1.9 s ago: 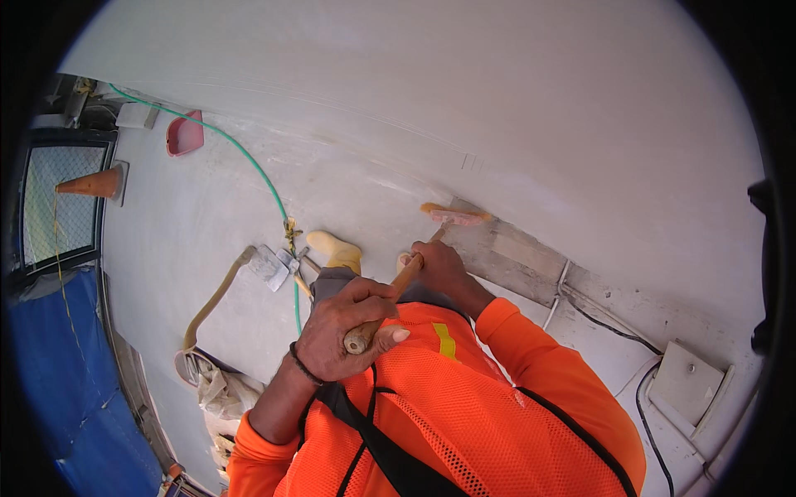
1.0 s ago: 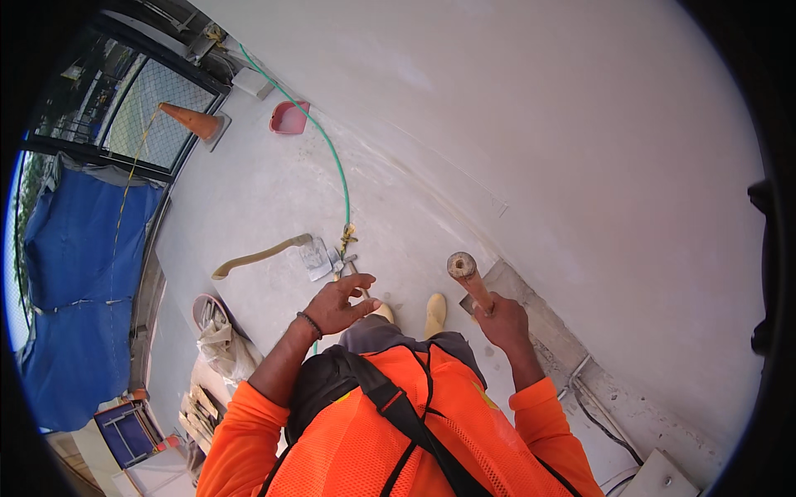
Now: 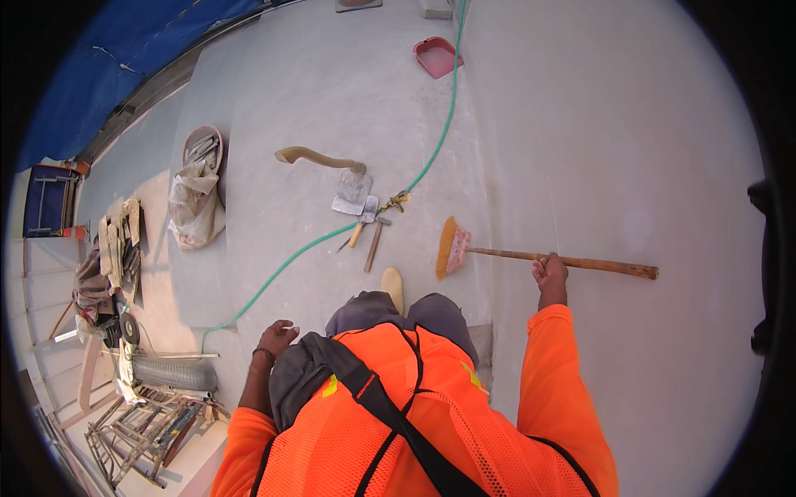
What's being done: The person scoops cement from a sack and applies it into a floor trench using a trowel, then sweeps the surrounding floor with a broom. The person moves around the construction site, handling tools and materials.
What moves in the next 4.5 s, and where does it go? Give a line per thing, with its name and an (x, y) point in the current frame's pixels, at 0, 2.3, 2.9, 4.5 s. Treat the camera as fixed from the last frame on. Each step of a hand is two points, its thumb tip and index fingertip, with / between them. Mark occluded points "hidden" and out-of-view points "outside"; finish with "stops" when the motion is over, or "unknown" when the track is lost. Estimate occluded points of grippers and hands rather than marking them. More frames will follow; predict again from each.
pink-headed broom with wooden handle: (525, 256) (481, 259) (481, 259) hidden
hoe with long wooden handle: (331, 163) hidden (318, 181) (316, 16)
trowel and hammer bunch: (368, 227) (377, 230) (438, 176) outside
right hand: (551, 249)/(543, 256) (374, 245)/(382, 247) (439, 201)/(444, 205) (454, 5)/(462, 11)

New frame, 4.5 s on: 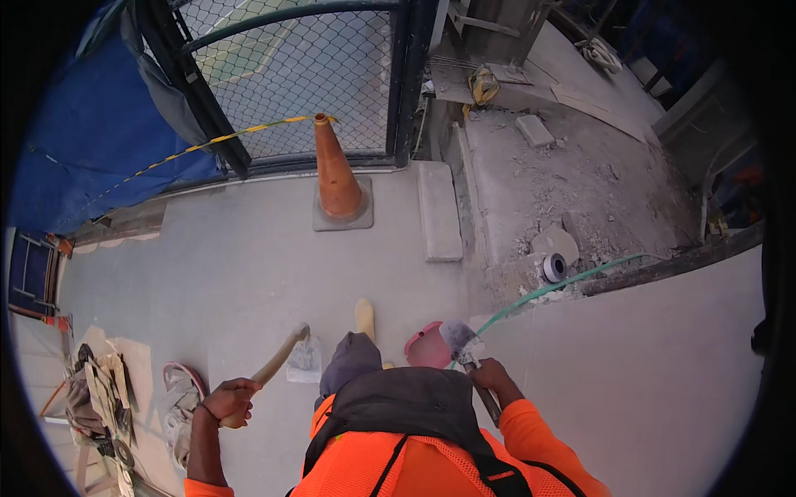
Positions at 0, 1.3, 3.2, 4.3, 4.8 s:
hoe with long wooden handle: (280, 358) (532, 52) hidden (697, 173) (719, 206)
trowel and hammer bunch: (469, 355) (531, 234) (687, 202) hidden (729, 232)
left hand: (252, 400)/(260, 395) outside (588, 70)/(581, 68) (730, 147)/(728, 146) (747, 183)/(746, 183)
right hand: (469, 375)/(477, 372) (520, 233)/(516, 246) (690, 194)/(687, 209) (725, 225)/(723, 236) (731, 224)/(729, 232)

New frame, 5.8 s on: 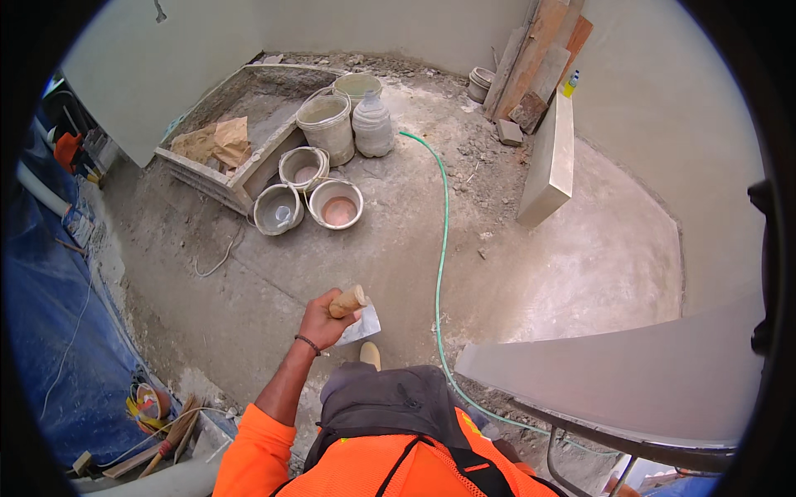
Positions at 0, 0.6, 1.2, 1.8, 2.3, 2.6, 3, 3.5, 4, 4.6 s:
hoe with long wooden handle: (357, 313) (396, 175) (408, 156) (408, 156) (408, 156) (408, 156) (408, 156) (408, 156) hidden hidden
trowel and hammer bunch: hidden hidden (502, 301) (461, 234) (418, 193) (444, 208) (428, 205) (347, 183) (219, 239) (124, 299)
left hand: (356, 313)/(351, 302) (387, 134)/(391, 123) (414, 137)/(413, 125) outside (299, 111)/(293, 93) (347, 350)/(337, 366) (347, 329)/(340, 343) (304, 345)/(301, 354) (263, 361)/(269, 369) (211, 376)/(218, 384)
right hand: (482, 441)/(492, 442) (460, 392)/(466, 402) (497, 310)/(508, 317) (473, 245)/(481, 239) (436, 202)/(441, 197) (460, 215)/(463, 211) (450, 206)/(448, 201) (363, 193)/(362, 188) (288, 210)/(293, 206) (129, 302)/(133, 301)

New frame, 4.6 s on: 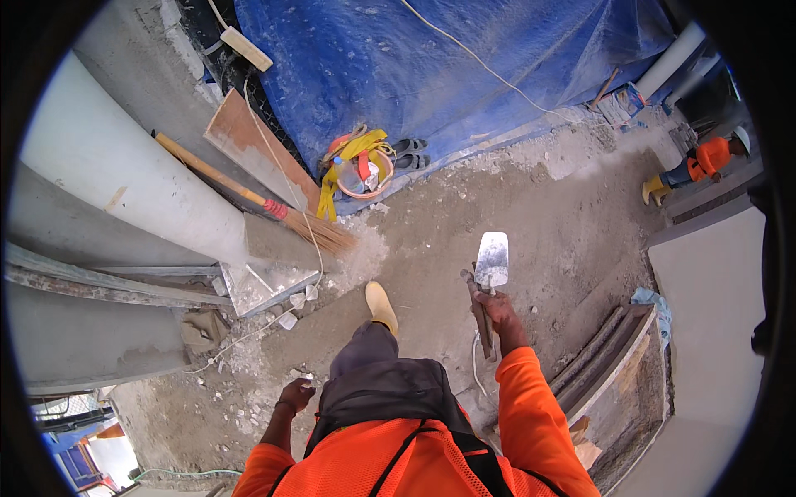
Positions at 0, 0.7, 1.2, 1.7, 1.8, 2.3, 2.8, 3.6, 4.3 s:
trowel and hammer bunch: (488, 280) (385, 185) (383, 184) (372, 188) stops
left hand: (314, 391)/(308, 384) (307, 381)/(302, 383) (370, 378)/(365, 382) (354, 354)/(348, 355) (350, 346)/(343, 347) (320, 295)/(317, 295) (332, 230)/(325, 227) (329, 192)/(316, 178) (337, 189)/(333, 183)
right hand: (477, 294)/(475, 296) (374, 192)/(375, 197) (382, 191)/(385, 197) (376, 198)/(379, 195) (384, 203)/(387, 202) (466, 202)/(468, 199) (486, 285)/(488, 285) (495, 286)/(501, 290) (470, 255)/(477, 263)

